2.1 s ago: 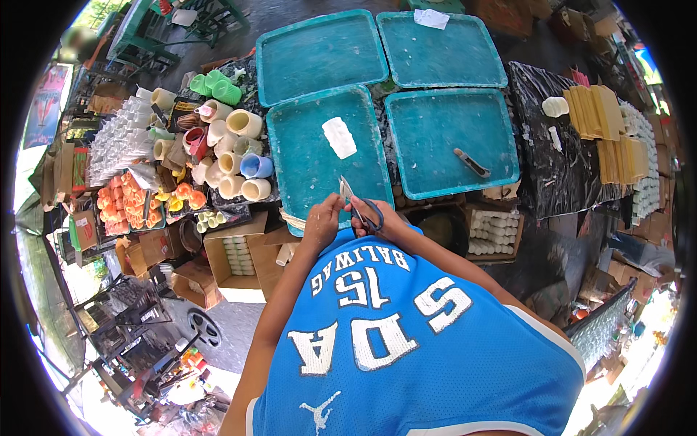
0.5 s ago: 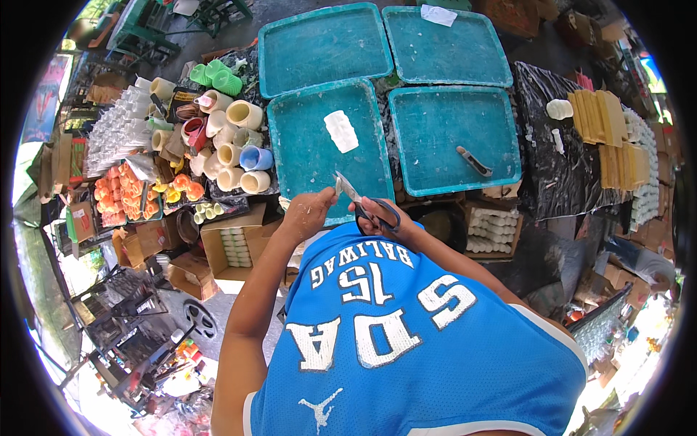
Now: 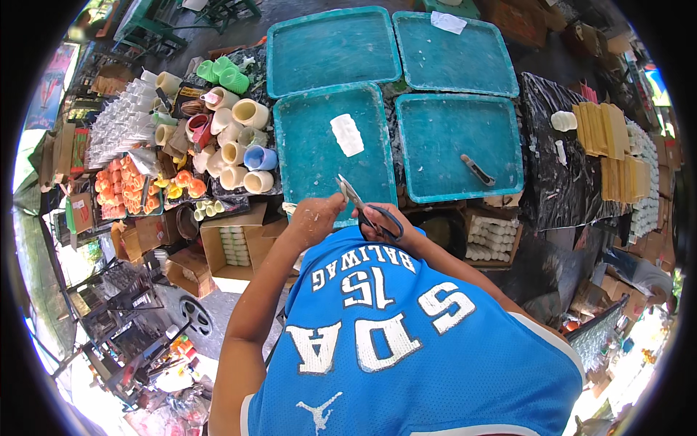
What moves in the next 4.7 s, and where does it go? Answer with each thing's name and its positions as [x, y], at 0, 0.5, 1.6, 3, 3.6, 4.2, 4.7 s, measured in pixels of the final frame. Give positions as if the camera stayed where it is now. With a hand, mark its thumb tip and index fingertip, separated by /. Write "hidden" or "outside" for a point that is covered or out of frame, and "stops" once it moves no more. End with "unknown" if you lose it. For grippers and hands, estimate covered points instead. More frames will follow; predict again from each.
dark blue-handled scissors: [365, 208] [364, 205] [355, 209] [364, 216] [434, 171] [427, 146] [433, 141]
bundle of cream wick strings: [343, 191] [334, 186] [343, 190] [331, 179] [315, 174] [338, 177] [340, 180]
left hand: [338, 205]/[335, 204] [330, 183]/[339, 187] [340, 193]/[353, 190] [327, 177]/[338, 177] [303, 170]/[319, 174] [334, 175]/[343, 181] [335, 177]/[342, 183]
right hand: [366, 207]/[353, 217] [366, 208]/[351, 215] [343, 215]/[341, 215] [349, 223]/[351, 224] [432, 185]/[440, 168] [420, 156]/[441, 144] [428, 160]/[433, 151]

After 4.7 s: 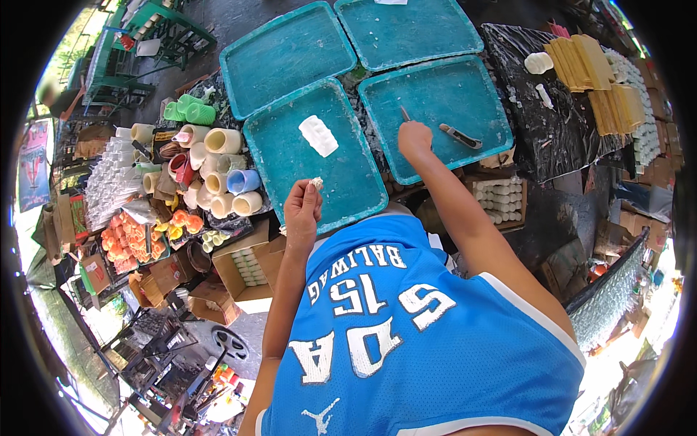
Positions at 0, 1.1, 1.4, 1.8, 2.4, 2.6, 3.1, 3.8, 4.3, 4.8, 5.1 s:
dark blue-handled scissors: [407, 119] [409, 133] stops
utility knife: [461, 136] [384, 142] [367, 146] [355, 185] [343, 181] [342, 179] [338, 179] [331, 181] [331, 182] [336, 179] [387, 138]
bundle of cream wick strings: [316, 184] [308, 176] [305, 176] [300, 174] [308, 174] [314, 175] [314, 174] [303, 172] [312, 175] [319, 177] [254, 181]
left hand: [309, 183]/[319, 187] [306, 177]/[318, 175] [300, 178]/[307, 180] [294, 177]/[303, 180] [307, 179]/[309, 187] [313, 181]/[314, 188] [313, 179]/[321, 181] [301, 177]/[310, 178] [314, 183]/[316, 189] [311, 186]/[314, 182] [260, 189]/[266, 186]
right hand: [409, 138]/[412, 129] [394, 153]/[379, 138] [382, 150]/[368, 154] [361, 194]/[378, 197] [355, 191]/[365, 183] [350, 189]/[357, 179] [333, 190]/[357, 177] [343, 189]/[346, 189] [331, 188]/[341, 199] [337, 188]/[350, 191] [378, 158]/[380, 169]

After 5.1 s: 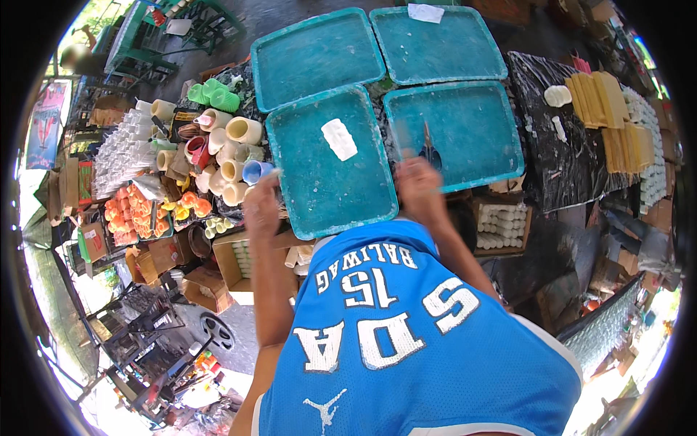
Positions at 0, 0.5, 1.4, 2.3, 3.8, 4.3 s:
utility knife: [407, 150] [354, 189] [344, 192] [344, 183] [348, 182] [340, 191]
bundle of cream wick strings: [273, 173] [289, 168] [314, 174] [331, 177] [336, 179] [318, 184]
left hand: [278, 183]/[283, 180] [284, 172]/[289, 174] [308, 180]/[310, 185] [336, 194]/[335, 193] [328, 193]/[329, 186] [316, 194]/[317, 189]
right hand: [397, 168]/[397, 179] [352, 199]/[365, 204] [343, 203]/[362, 210] [340, 191]/[359, 198] [345, 192]/[363, 203] [338, 197]/[358, 207]

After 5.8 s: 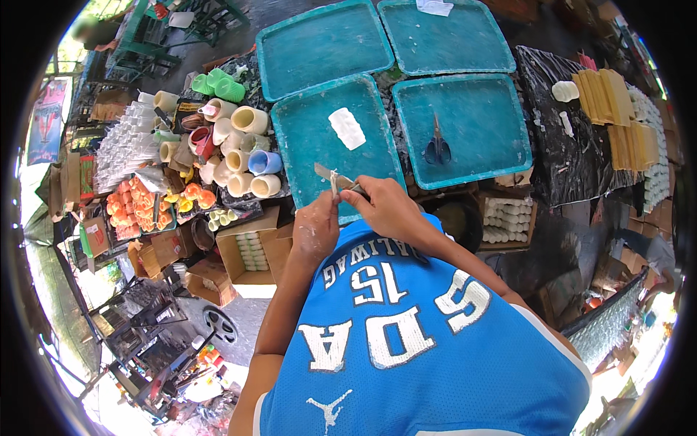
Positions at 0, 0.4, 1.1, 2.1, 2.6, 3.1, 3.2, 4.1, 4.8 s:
utility knife: [347, 183] [347, 183] [345, 164] [372, 169] [362, 184] [394, 162] [473, 140] [357, 169] [392, 160]
bundle of cream wick strings: [333, 183] [330, 184] [323, 181] [311, 181] [325, 195] [329, 202] [284, 206] [339, 181] [352, 182]
left hand: [325, 197]/[327, 192] [323, 199]/[326, 195] [311, 194]/[322, 197] [307, 188]/[314, 191] [331, 197]/[331, 198] [309, 211]/[312, 207] [277, 209]/[282, 206] [325, 195]/[316, 166] [341, 191]/[343, 206]
right hand: [347, 196]/[366, 205] [344, 194]/[364, 202] [328, 190]/[335, 185] [378, 186]/[380, 179] [369, 198]/[373, 192] [415, 166]/[417, 171] [463, 133]/[459, 145] [326, 188]/[333, 188] [360, 176]/[355, 155]

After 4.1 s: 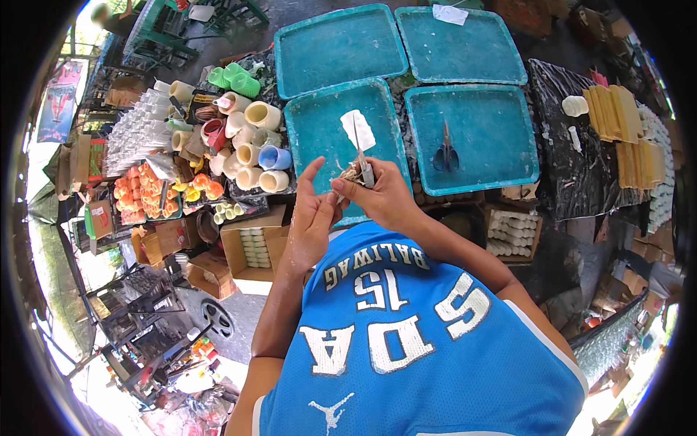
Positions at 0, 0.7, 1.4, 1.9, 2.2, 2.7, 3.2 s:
utility knife: [365, 167] [400, 160] [391, 163] [444, 149] [395, 178] [303, 199] [447, 169]
bundle of cream wick strings: [346, 178] [359, 180] [361, 194] [337, 185] [334, 161] [186, 139] [273, 189]
left hand: [332, 190]/[325, 162] [347, 188]/[349, 203] [352, 192]/[363, 207] [326, 191]/[336, 202] [322, 175]/[335, 180] unknown
right hand: [333, 183]/[340, 184] [367, 173]/[363, 154] [365, 183]/[366, 184] [420, 149]/[416, 150] [371, 177]/[359, 179] [282, 217]/[296, 219] [439, 174]/[449, 175]

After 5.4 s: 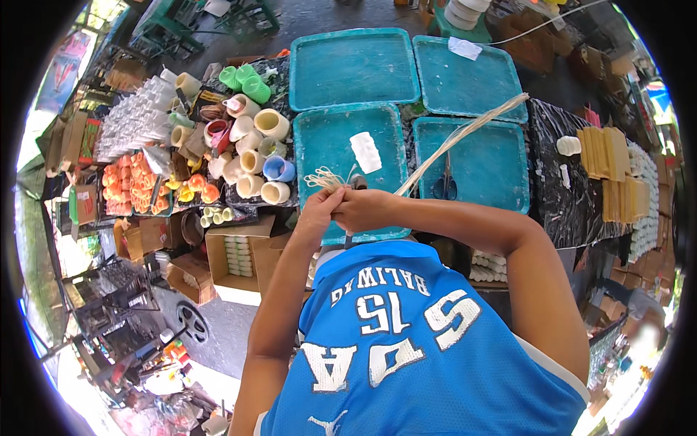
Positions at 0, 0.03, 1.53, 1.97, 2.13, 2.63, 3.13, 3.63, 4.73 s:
utility knife: [355, 187] [354, 184] [382, 205] [375, 214] [387, 208] [391, 195] [396, 182] [397, 182] [389, 191]
bundle of cream wick strings: [405, 187] [403, 184] [393, 182] [394, 185] [368, 223] [364, 208] [372, 223] stops
left hand: [340, 187]/[349, 190] [338, 185]/[348, 187] [344, 199]/[349, 205] [340, 197]/[350, 206] [337, 196]/[346, 204] [353, 202]/[355, 207] [358, 201]/[362, 205] stops
right hand: [351, 214]/[348, 207] [350, 214]/[347, 206] [363, 210]/[370, 200] [367, 216]/[368, 206] [366, 207]/[369, 205] [370, 198]/[373, 194] [376, 185]/[379, 188] [376, 190]/[387, 194] [373, 194]/[378, 188]

